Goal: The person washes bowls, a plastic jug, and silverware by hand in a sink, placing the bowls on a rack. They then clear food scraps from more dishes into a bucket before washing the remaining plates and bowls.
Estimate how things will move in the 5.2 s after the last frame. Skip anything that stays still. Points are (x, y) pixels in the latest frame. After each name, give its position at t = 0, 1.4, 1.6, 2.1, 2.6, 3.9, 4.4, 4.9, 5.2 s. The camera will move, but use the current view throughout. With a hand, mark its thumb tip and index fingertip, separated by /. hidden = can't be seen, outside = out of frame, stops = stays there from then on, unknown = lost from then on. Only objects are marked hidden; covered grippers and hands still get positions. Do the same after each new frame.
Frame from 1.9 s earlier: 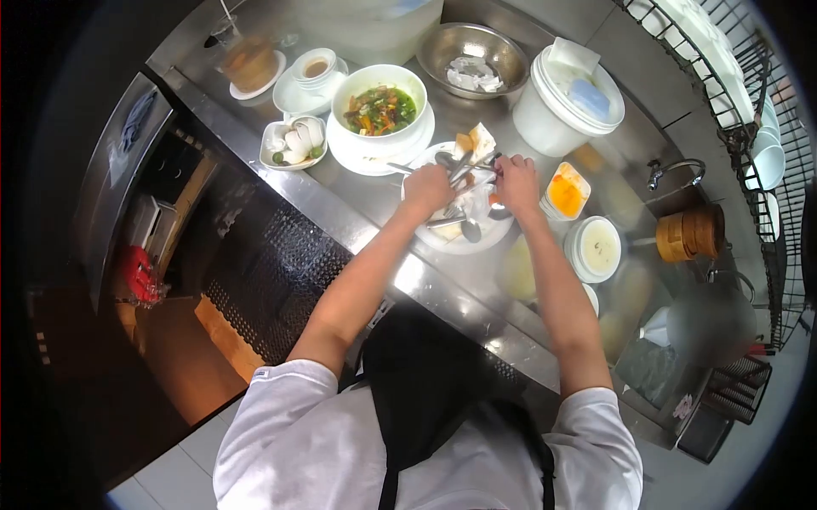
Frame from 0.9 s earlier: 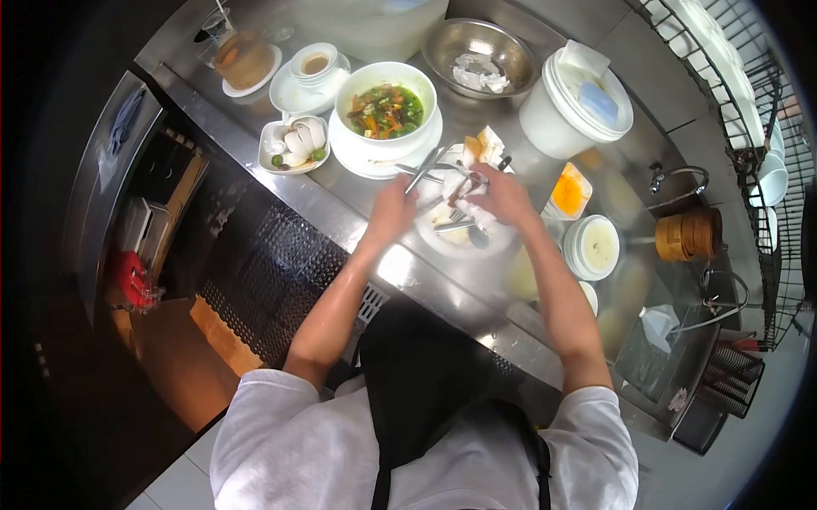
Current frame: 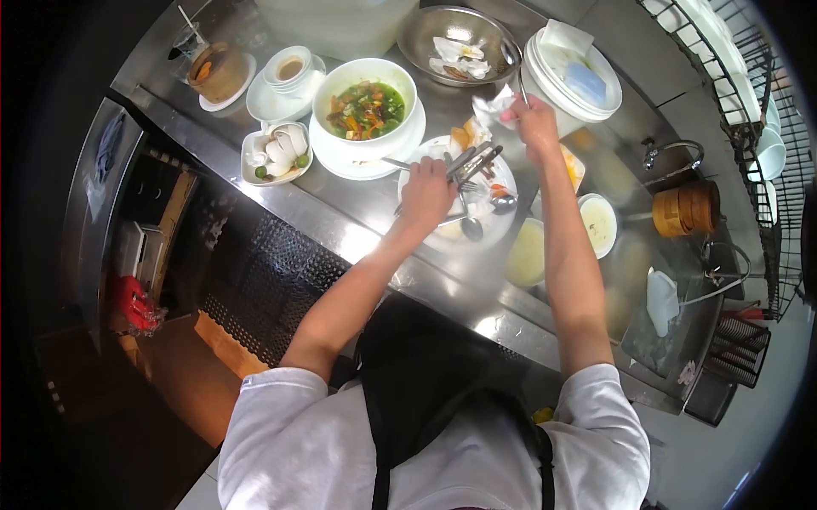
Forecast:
bunch of metal cutlery: (462, 168) (463, 192) (462, 192) (452, 190) (451, 192) (452, 198) (597, 226) (605, 230) (609, 223)
crumpled white napkin: (495, 110) (462, 57) stops
left hand: (450, 187)/(442, 174) (442, 206)/(437, 187) (440, 203)/(440, 182) (439, 189)/(432, 177) (435, 200)/(425, 188) (453, 217)/(444, 214) (579, 235)/(572, 229) (596, 224)/(588, 221) (593, 233)/(594, 221)
right hand: (513, 97)/(506, 97) (483, 230)/(491, 226) (502, 203)/(507, 202) (471, 214)/(477, 210) (459, 220)/(466, 226) (626, 201)/(624, 202) (607, 224)/(604, 227) (612, 221)/(604, 223) (605, 216)/(598, 214)

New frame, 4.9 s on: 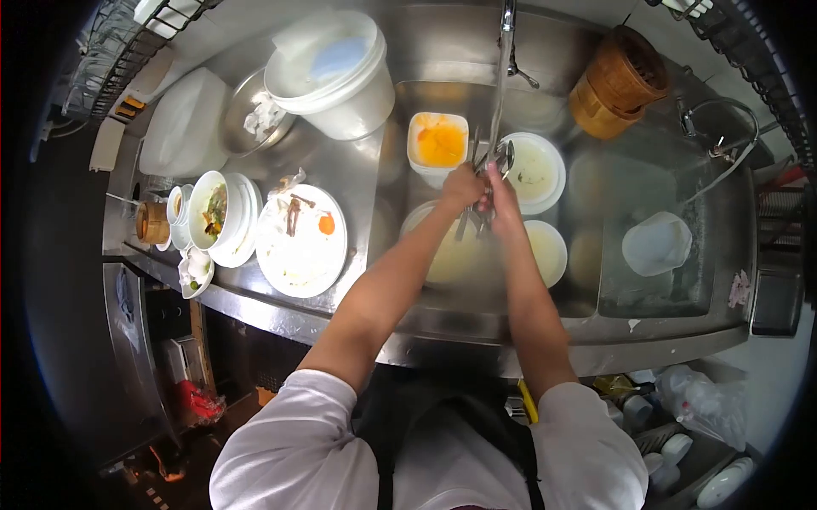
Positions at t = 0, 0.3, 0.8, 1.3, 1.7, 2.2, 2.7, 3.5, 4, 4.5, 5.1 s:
bunch of metal cutlery: (485, 185) (495, 172) (485, 183) (488, 182) (482, 186) (488, 179) (470, 181) (494, 157) (494, 150) (482, 138) (446, 142)
small crumpled paper scrap: (291, 180) (291, 180) (291, 180) (291, 180) (289, 185) (279, 158) (195, 149) hidden hidden hidden hidden
left hand: (482, 181)/(474, 182) (487, 193)/(484, 176) (470, 210)/(456, 199) (454, 234)/(446, 214) (285, 200)/(276, 187) (264, 158)/(267, 155) (261, 150)/(263, 134) (504, 125)/(506, 137) (503, 131)/(508, 135) (484, 120)/(491, 122) (445, 123)/(451, 123)
right hand: (490, 169)/(486, 175) (490, 165)/(480, 167) (477, 172)/(478, 163) (488, 155)/(483, 159) (476, 157)/(474, 159) (480, 167)/(479, 172) (460, 176)/(456, 178) (497, 165)/(488, 161) (512, 161)/(510, 162) (514, 165)/(521, 158) (473, 168)/(476, 159)

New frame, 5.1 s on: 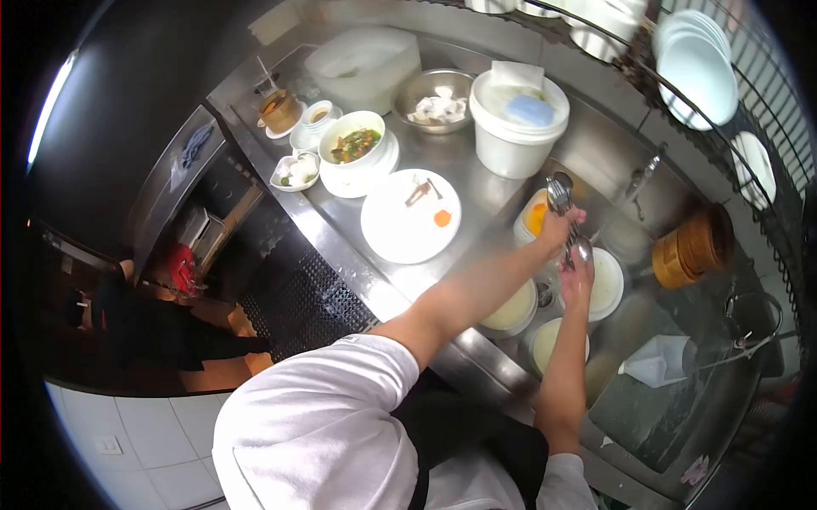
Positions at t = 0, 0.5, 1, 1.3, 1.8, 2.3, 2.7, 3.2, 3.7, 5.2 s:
bunch of metal cutlery: (566, 219) (535, 205) (450, 116) (426, 111) (388, 111) (356, 56) (385, 62) hidden hidden hidden
white dinner plate with scraps: (411, 215) (411, 215) (411, 215) (411, 215) (411, 215) (411, 215) (411, 215) (411, 215) (412, 216) (423, 71)
orange carrot slice: (442, 218) (442, 218) (442, 218) (442, 218) (442, 218) (442, 218) (442, 218) (442, 218) (442, 218) (428, 110)
left hand: (573, 206)/(577, 209) (536, 187)/(541, 190) (452, 107)/(464, 110) (424, 99)/(435, 98) (383, 98)/(393, 99) (357, 50)/(360, 50) (380, 67)/(374, 70) (379, 65)/(384, 61) (364, 215)/(362, 210) (366, 213)/(360, 213)
right hand: (573, 249)/(576, 244) (551, 230)/(548, 224) (541, 249)/(540, 247) (495, 199)/(497, 194) (446, 134)/(447, 127) (457, 181)/(468, 179) (448, 222)/(460, 215) (447, 224)/(461, 221) (449, 226)/(459, 231) (446, 62)/(461, 64)

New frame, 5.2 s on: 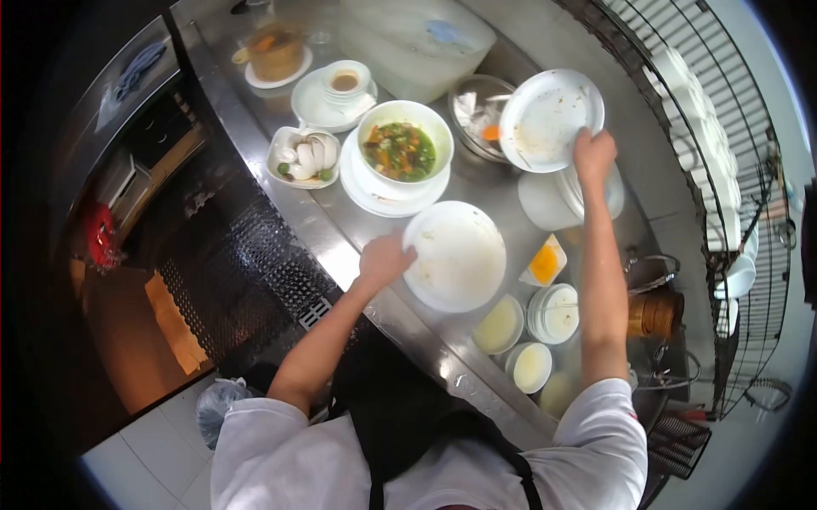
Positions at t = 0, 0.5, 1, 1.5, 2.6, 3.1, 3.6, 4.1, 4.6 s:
white dinner plate with scraps: (551, 121) (517, 284) (460, 268) (452, 261) (591, 325) (534, 313) (517, 317) (541, 316) hidden
white dinner plate: (454, 256) (449, 259) (459, 271) (456, 266) (590, 329) (541, 319) (532, 325) (546, 321) hidden
small white plates: (558, 314) (558, 314) (558, 314) (558, 314) (558, 314) (558, 314) (568, 308) (584, 325) (567, 319)
left hand: (413, 248)/(399, 241) (418, 253)/(404, 243) (465, 163)/(459, 164) (500, 126)/(499, 115) (577, 318)/(569, 317) (543, 310)/(536, 304) (526, 317)/(519, 314) (541, 315)/(535, 311) (540, 315)/(544, 312)
right hand: (584, 131)/(587, 135) (551, 297)/(549, 291) (493, 298)/(499, 300) (485, 291)/(493, 295) (593, 349)/(591, 346) (567, 324)/(552, 323) (572, 320)/(566, 317) (588, 340)/(581, 335) (565, 339)/(562, 334)

